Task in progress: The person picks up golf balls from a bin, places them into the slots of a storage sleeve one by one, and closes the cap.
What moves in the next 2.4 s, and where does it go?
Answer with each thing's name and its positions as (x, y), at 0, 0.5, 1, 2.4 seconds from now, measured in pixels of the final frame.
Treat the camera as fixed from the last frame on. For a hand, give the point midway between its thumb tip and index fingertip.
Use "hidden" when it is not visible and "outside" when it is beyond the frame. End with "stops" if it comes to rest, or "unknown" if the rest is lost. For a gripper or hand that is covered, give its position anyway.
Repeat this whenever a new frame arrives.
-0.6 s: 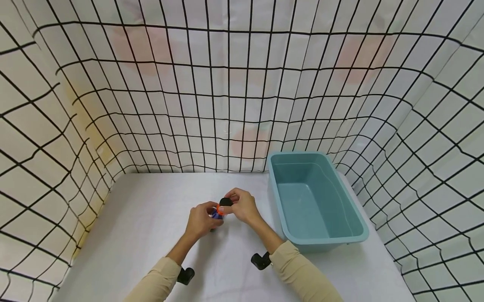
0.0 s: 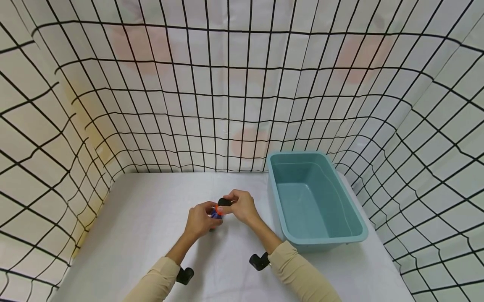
orange golf ball storage sleeve: (215, 220) (213, 221) (214, 220) (195, 201)
black and orange sleeve cap: (224, 204) (218, 203) (223, 203) (192, 189)
left hand: (224, 213) (221, 213) (224, 213) (199, 197)
right hand: (224, 204) (218, 204) (224, 201) (301, 182)

